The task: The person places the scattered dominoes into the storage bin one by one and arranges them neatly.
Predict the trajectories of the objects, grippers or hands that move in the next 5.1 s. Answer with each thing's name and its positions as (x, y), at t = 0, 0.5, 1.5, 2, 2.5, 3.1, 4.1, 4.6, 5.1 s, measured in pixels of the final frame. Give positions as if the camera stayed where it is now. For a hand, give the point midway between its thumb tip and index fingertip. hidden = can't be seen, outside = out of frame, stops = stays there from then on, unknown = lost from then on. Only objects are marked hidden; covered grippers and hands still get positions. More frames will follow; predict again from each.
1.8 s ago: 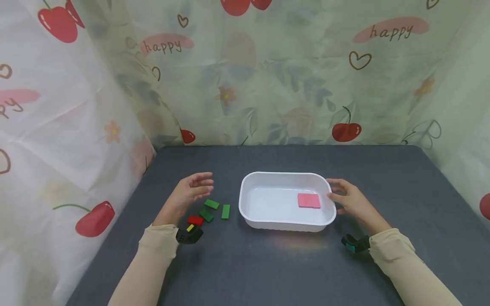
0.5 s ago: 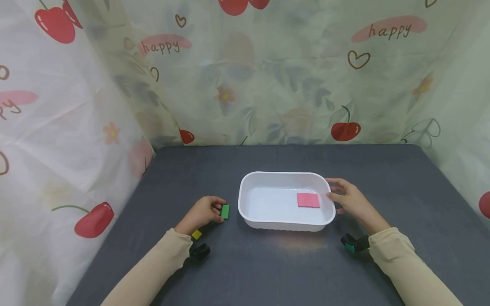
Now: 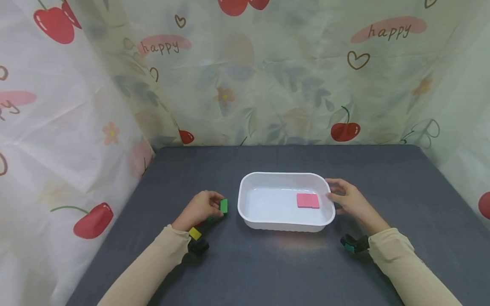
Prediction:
green domino: (224, 206) (238, 186) (278, 198) (277, 199) (278, 200) (278, 200) (286, 200) (291, 201) (293, 200)
left hand: (225, 205) (239, 185) (277, 197) (276, 199) (276, 199) (276, 199) (281, 201) (287, 200) (288, 200)

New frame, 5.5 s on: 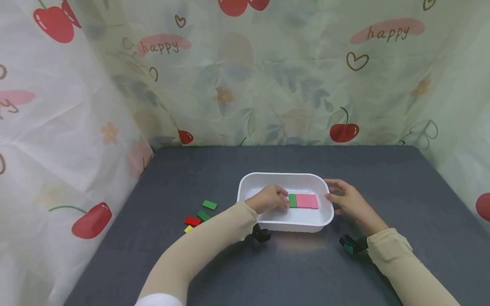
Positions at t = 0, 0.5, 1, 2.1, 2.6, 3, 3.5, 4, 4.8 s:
green domino: (210, 205) (210, 205) (210, 205) (210, 205) (210, 204) (210, 204) (225, 183) (273, 188) (277, 199)
left hand: (287, 199) (263, 173) (213, 180) (212, 204) (212, 203) (211, 203) (227, 184) (273, 186) (276, 197)

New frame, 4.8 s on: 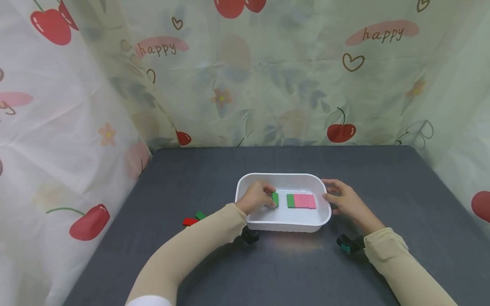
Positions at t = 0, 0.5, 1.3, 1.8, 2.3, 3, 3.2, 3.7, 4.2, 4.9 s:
left hand: (274, 198) (273, 199) (273, 199) (270, 201) (275, 202) (279, 202) (278, 198) (248, 180) (204, 197) (202, 214)

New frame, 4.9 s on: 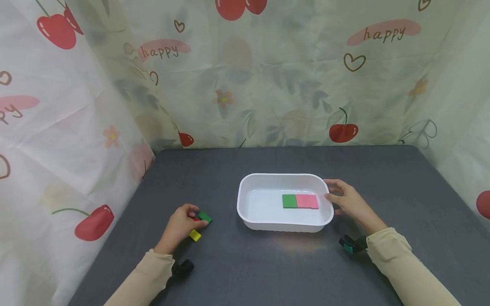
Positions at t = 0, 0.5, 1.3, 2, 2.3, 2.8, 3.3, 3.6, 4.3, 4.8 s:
dark green domino: (204, 217) (205, 217) (205, 210) (244, 181) (266, 185) (277, 194) (274, 200) stops
left hand: (205, 215) (207, 216) (207, 210) (244, 182) (265, 184) (275, 194) (273, 199) stops

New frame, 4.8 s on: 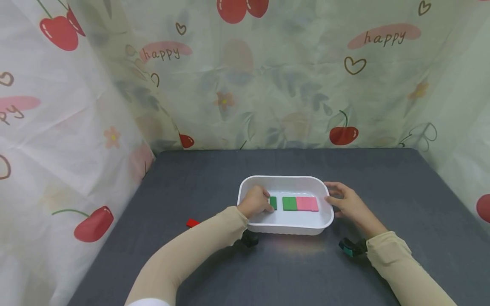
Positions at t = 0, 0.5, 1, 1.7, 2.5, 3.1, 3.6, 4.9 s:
left hand: (270, 203) (272, 203) (275, 204) (275, 198) (214, 189) (189, 213) (192, 219) (191, 222)

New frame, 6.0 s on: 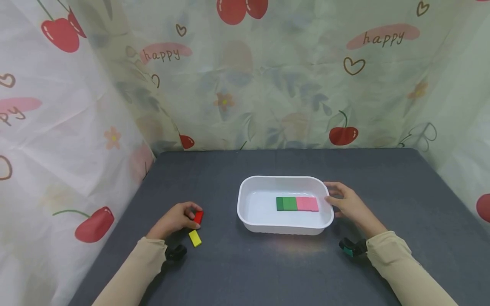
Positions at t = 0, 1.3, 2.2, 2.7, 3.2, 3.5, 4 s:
red domino: (198, 218) (222, 189) (271, 195) (271, 202) stops
left hand: (203, 216) (224, 188) (271, 195) (270, 202) stops

